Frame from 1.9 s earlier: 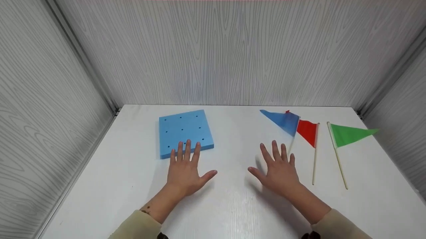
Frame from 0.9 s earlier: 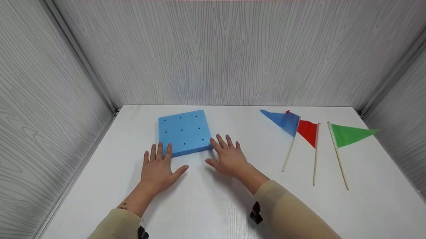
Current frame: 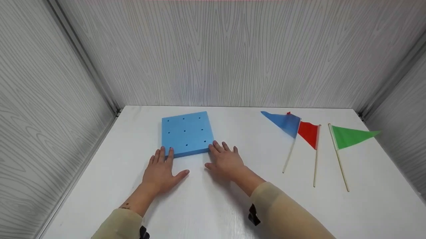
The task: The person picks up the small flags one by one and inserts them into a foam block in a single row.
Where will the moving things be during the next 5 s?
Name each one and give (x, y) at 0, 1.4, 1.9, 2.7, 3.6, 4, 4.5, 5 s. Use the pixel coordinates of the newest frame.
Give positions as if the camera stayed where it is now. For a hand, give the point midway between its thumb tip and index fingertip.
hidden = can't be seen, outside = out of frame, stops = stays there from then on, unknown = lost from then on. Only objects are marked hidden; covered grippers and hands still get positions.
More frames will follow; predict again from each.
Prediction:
blue foam block with holes: (188, 134) (221, 140) (230, 141) (241, 142) (243, 142) stops
left hand: (176, 157) (208, 162) (218, 164) (229, 166) unknown
right hand: (205, 151) (238, 163) (249, 165) (259, 167) unknown

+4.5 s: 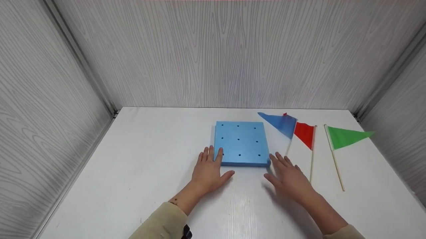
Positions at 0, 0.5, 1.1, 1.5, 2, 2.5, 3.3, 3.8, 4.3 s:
green flag on a stick: (337, 145) (337, 145) (337, 145) (337, 145) (334, 143) (327, 140) (325, 138) (330, 133) (323, 103)
right hand: (264, 161) (313, 145) (342, 150) (336, 155) (329, 162) (330, 161) (334, 157) (332, 152) (312, 136)

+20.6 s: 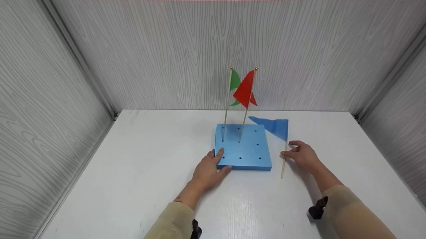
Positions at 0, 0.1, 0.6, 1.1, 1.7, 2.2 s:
blue flag on a stick: (280, 131) (280, 131) (282, 132) (271, 131) (273, 131) (278, 129)

